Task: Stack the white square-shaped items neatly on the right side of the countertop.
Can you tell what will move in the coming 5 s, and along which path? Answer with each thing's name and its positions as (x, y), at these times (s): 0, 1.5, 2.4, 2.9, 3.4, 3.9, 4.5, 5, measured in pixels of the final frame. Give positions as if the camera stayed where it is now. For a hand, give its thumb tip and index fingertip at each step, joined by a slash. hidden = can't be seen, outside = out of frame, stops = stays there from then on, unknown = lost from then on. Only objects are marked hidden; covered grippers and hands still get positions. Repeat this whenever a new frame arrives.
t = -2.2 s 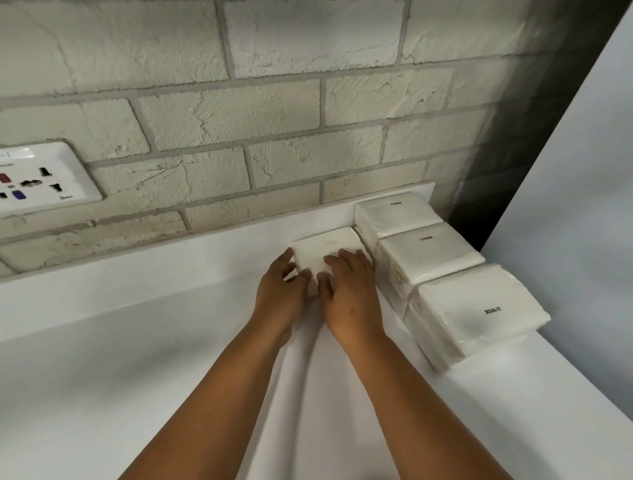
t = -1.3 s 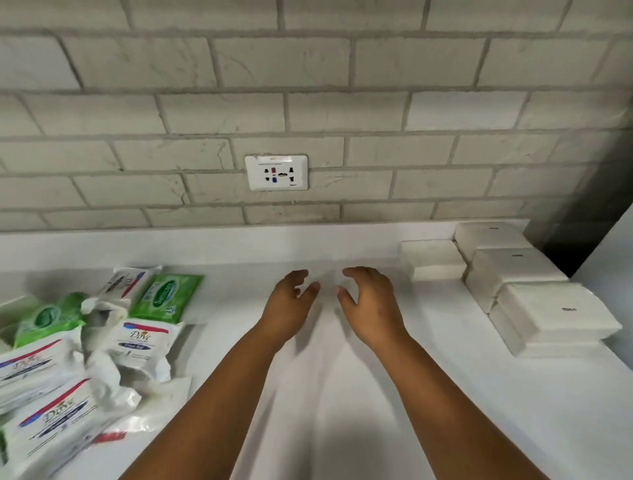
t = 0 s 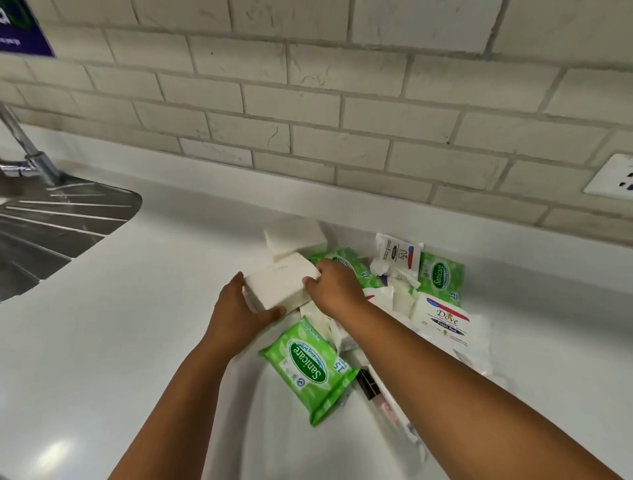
white square tissue pack: (283, 282) outside outside outside outside outside outside outside
left hand: (289, 308)/(250, 278) outside outside outside outside outside outside (478, 291)/(459, 279)
right hand: (305, 275)/(318, 276) outside outside outside outside outside outside (522, 318)/(521, 295)

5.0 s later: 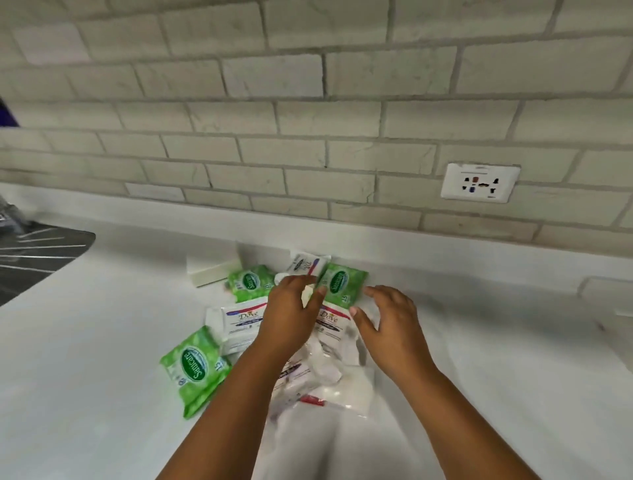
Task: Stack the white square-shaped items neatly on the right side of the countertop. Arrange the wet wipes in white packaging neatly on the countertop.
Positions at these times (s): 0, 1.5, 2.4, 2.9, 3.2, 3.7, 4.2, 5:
white square tissue pack: (214, 264) (230, 236) outside outside outside outside outside outside
white Dove wipes pack: (334, 325) (334, 325) (334, 325) (334, 325) (334, 325) (334, 325) (334, 325) (320, 321)
left hand: (322, 287)/(316, 279) (208, 240)/(207, 235) (606, 387)/(612, 378) outside outside outside (528, 344)/(510, 328) (291, 312)/(287, 313)
right hand: (353, 306)/(363, 287) (252, 239)/(256, 245) outside outside outside outside (566, 367)/(586, 342) (340, 328)/(345, 355)

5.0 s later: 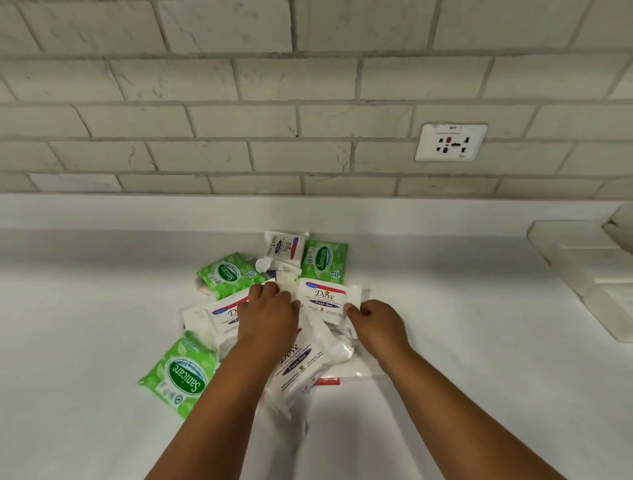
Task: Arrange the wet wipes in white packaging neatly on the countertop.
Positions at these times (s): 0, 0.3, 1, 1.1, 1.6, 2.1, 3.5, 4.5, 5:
white Dove wipes pack: (326, 300) (328, 293) (472, 298) (486, 295) (510, 257) (507, 240) (510, 250) stops
white Dove wipes pack: (300, 359) (300, 359) (300, 359) (300, 359) hidden hidden (295, 355) (472, 283) (515, 227)
left hand: (296, 296)/(288, 298) (296, 295)/(292, 299) (460, 316)/(454, 294) (474, 316)/(467, 296) (498, 276)/(494, 263) (501, 253)/(493, 241) (307, 397)/(264, 336) (474, 306)/(443, 247) (518, 240)/(487, 210)
right hand: (349, 304)/(359, 329) (356, 292)/(353, 299) (502, 305)/(498, 307) (515, 302)/(526, 287) (529, 273)/(521, 268) (522, 255)/(521, 247) (319, 340)/(328, 342) (492, 288)/(495, 294) (537, 228)/(537, 237)

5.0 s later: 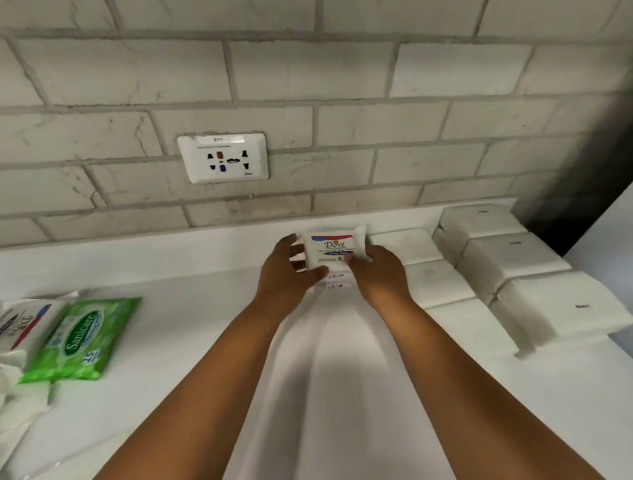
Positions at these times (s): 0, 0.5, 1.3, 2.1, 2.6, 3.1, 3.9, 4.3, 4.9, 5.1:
white Dove wipes pack: outside outside outside outside outside (124, 375) (344, 317) (345, 306) (348, 301) (343, 311)
left hand: (327, 269)/(297, 234) (326, 268)/(307, 246) (86, 345)/(64, 320) outside outside (72, 402)/(68, 376) (326, 325)/(315, 308) (325, 312)/(317, 298) (288, 313)/(276, 303) (213, 320)/(206, 310)
right hand: (349, 251)/(355, 259) (345, 250)/(360, 249) (127, 349)/(162, 311) outside outside (136, 384)/(163, 355) (350, 332)/(369, 307) (346, 318)/(349, 313) (321, 323)/(333, 302) (249, 330)/(263, 309)

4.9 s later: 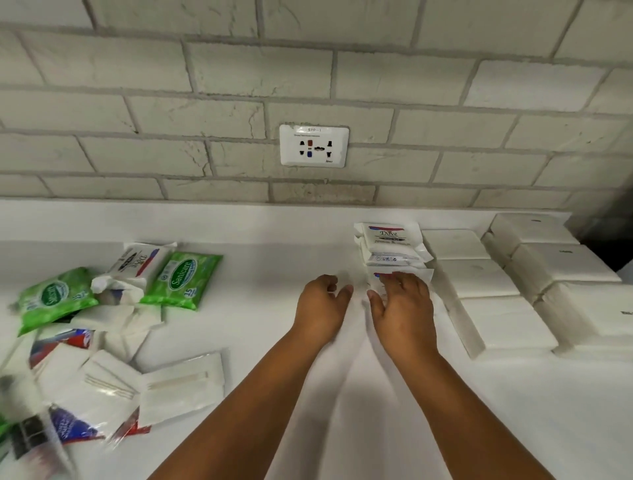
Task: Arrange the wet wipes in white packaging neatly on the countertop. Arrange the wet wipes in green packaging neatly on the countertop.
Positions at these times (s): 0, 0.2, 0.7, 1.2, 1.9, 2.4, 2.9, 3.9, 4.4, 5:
white Dove wipes pack: (398, 282) (397, 298) stops
white Dove wipes pack: (136, 263) (136, 263) (141, 264) (153, 266) (138, 254) (281, 291) (396, 276) (397, 273) (407, 278) (407, 278)
left hand: (348, 282)/(335, 274) (290, 276)/(280, 270) (106, 253)/(106, 251) (114, 252)/(106, 264) (109, 252)/(104, 245) (264, 273)/(261, 260) (385, 285)/(380, 277) (380, 273)/(362, 269) (267, 289)/(260, 283) (131, 290)/(134, 291)
right hand: (373, 296)/(385, 280) (314, 291)/(326, 276) (151, 284)/(163, 267) (133, 270)/(154, 254) (136, 259)/(153, 239) (287, 296)/(302, 277) (416, 281)/(428, 273) (401, 285)/(410, 272) (290, 311)/(304, 282) (173, 306)/(183, 281)

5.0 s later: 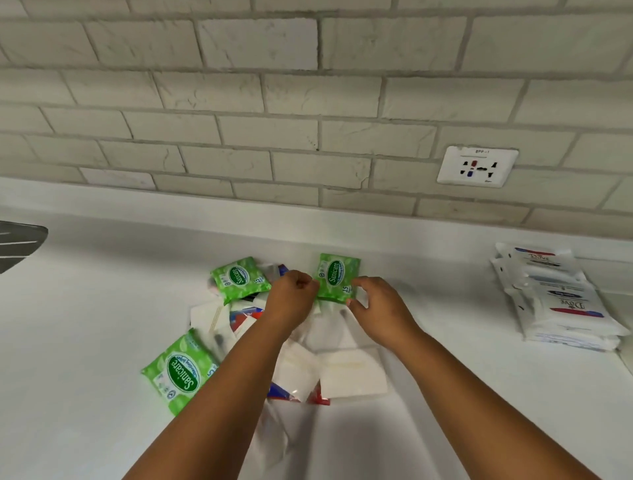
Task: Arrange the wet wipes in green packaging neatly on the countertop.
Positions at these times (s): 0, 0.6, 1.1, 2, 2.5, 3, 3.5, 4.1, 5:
green Sanicare wipes pack: (336, 276) (338, 275) (404, 302) (449, 274) (455, 271) stops
green Sanicare wipes pack: (239, 278) (239, 278) (239, 278) (239, 278) (239, 278) (239, 278) (248, 280) (251, 276) (414, 286)
left hand: (316, 280)/(312, 281) (332, 274)/(316, 271) (392, 292)/(397, 276) (437, 283)/(431, 273) (444, 280)/(437, 266) (374, 270)/(362, 257) (232, 267)/(217, 263) (237, 276)/(234, 280) (401, 292)/(395, 285)
right hand: (347, 299)/(351, 278) (342, 283)/(354, 252) (404, 326)/(432, 306) (459, 285)/(456, 284) (461, 289)/(463, 280) (408, 276)/(412, 272) (271, 280)/(278, 273) (251, 279)/(264, 279) (438, 284)/(441, 283)

